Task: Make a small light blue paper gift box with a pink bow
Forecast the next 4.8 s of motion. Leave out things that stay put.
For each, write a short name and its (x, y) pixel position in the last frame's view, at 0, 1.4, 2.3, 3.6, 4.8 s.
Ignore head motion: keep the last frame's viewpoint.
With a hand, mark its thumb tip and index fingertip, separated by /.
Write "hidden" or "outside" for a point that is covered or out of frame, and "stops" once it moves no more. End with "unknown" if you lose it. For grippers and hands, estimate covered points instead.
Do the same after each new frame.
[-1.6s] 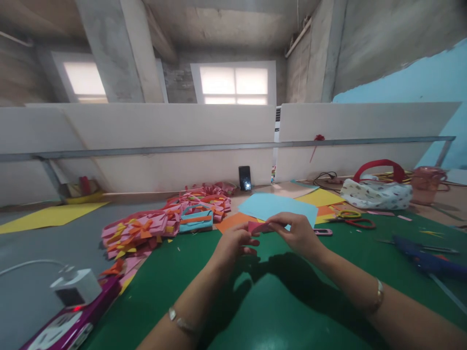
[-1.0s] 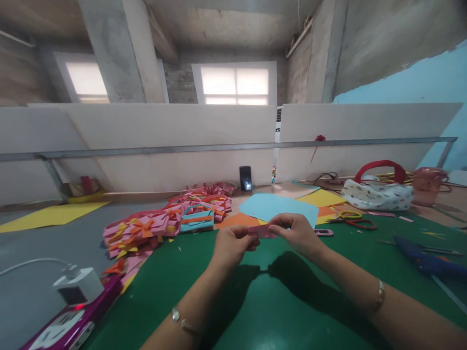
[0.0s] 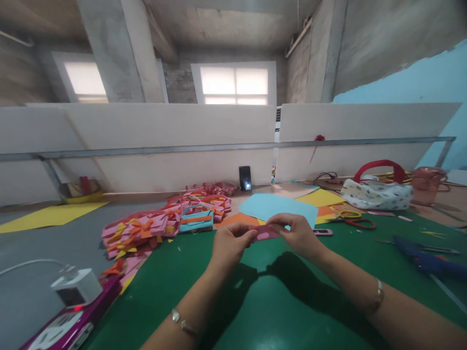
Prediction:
small pink paper piece: (265, 232) (266, 231) (271, 240) (278, 232) (259, 234)
left hand: (259, 232)/(257, 233) (268, 232)/(266, 238) (265, 230)/(258, 234) (269, 237)/(265, 234) (262, 240)/(263, 239)
right hand: (270, 227)/(266, 229) (270, 227)/(268, 233) (269, 225)/(268, 230) (279, 213)/(282, 217) (268, 238)/(264, 236)

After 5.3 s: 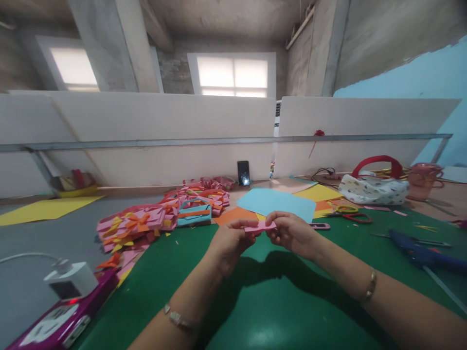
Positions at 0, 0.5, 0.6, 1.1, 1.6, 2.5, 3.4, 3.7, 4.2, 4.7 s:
small pink paper piece: (260, 227) (261, 229) (260, 228) (258, 229) (256, 230) (262, 235) (263, 238) (264, 237) (262, 223) (258, 231)
left hand: (254, 234)/(257, 223) (261, 234)/(256, 224) (259, 232)/(254, 223) (259, 233)/(256, 224) (258, 235)/(258, 226) (273, 234)/(270, 247) (263, 229)/(271, 241) (264, 229)/(269, 242) (261, 227)/(263, 220) (261, 224)/(259, 228)
right hand: (272, 229)/(268, 224) (268, 220)/(262, 221) (266, 217)/(264, 227) (266, 229)/(262, 229) (264, 232)/(264, 236) (264, 232)/(264, 234) (267, 226)/(268, 234) (266, 226)/(267, 232) (267, 231)/(266, 230) (264, 219)/(265, 233)

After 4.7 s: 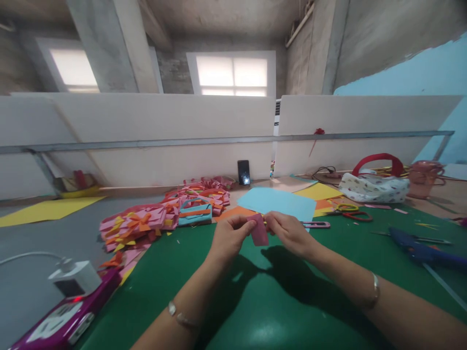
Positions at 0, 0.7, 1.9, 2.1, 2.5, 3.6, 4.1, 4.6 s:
small pink paper piece: (258, 229) (261, 241) (265, 248) (272, 237) (270, 235) (264, 233) (262, 233) (260, 236)
left hand: (261, 223)/(259, 227) (264, 226)/(265, 229) (272, 238)/(265, 243) (273, 235)/(266, 246) (261, 224)/(262, 234) (258, 224)/(260, 231) (263, 233)/(263, 230) (259, 229)/(260, 237)
right hand: (264, 218)/(265, 232) (265, 225)/(266, 231) (266, 228)/(267, 233) (269, 220)/(272, 224) (271, 216)/(275, 220) (271, 232)/(256, 228) (262, 227)/(262, 235) (260, 229)/(262, 239)

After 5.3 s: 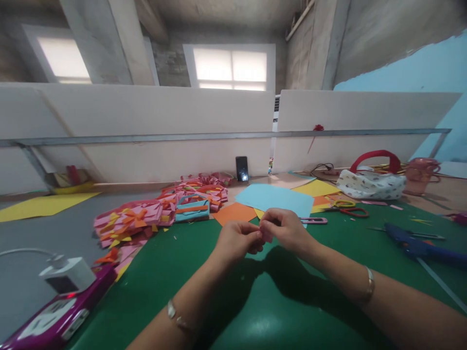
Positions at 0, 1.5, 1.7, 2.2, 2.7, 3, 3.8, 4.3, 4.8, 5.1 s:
small pink paper piece: (265, 233) (250, 227) (249, 227) (245, 220) (245, 217) (246, 216) (260, 223) (252, 217) (240, 212) (237, 212)
red and yellow handled scissors: (344, 208) (344, 208) (344, 208) (329, 194) (301, 167) (242, 202) (263, 202) (264, 210) (259, 215) (254, 226)
left hand: (266, 234)/(268, 239) (261, 231)/(254, 229) (261, 232)/(256, 229) (257, 226)/(253, 220) (251, 217)/(241, 199) (247, 218)/(239, 194) (260, 226)/(260, 221) (259, 223)/(253, 225) (249, 216)/(246, 212) (248, 217)/(247, 211)
right hand: (263, 225)/(262, 231) (286, 202)/(282, 202) (330, 203)/(324, 204) unknown

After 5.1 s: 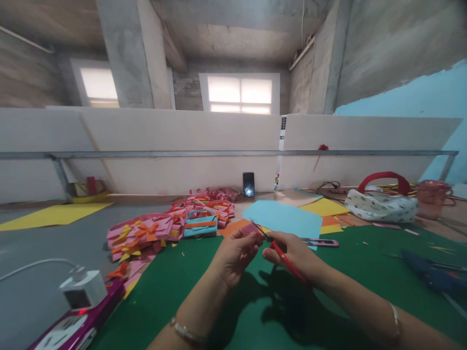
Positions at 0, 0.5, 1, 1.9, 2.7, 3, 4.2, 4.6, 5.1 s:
small pink paper piece: (249, 230) (247, 230) (248, 230) (248, 231) (250, 231) (251, 231) (255, 237) (255, 238) (256, 242)
left hand: (259, 235)/(258, 229) (258, 233)/(257, 227) (258, 233)/(257, 226) (258, 234)/(258, 229) (261, 235)/(259, 234) (263, 235)/(259, 233) (265, 244)/(263, 247) (265, 246)/(261, 246) (266, 254)/(265, 254)
right hand: (261, 257)/(263, 252) (260, 257)/(264, 251) (261, 257)/(265, 250) (262, 253)/(268, 251) (267, 251)/(278, 250) (270, 253)/(280, 248) (272, 259)/(281, 253) (274, 260)/(283, 252) (271, 261)/(278, 254)

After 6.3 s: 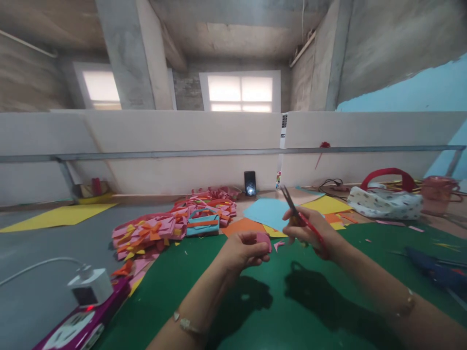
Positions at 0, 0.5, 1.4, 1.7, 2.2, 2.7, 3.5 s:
small pink paper piece: (263, 241) (267, 244) (256, 229) stops
red and yellow handled scissors: (300, 218) (287, 230) (280, 243) stops
left hand: (275, 246)/(269, 244) (279, 249)/(270, 252) (265, 232)/(262, 231) (266, 233)/(262, 233) (266, 233)/(262, 233) (265, 233)/(262, 234) (268, 237)/(263, 237)
right hand: (282, 230)/(285, 223) (276, 248)/(273, 235) (267, 253)/(272, 246) (267, 254)/(271, 246) (266, 253)/(275, 249) (269, 252)/(275, 246) (273, 251)/(278, 243)

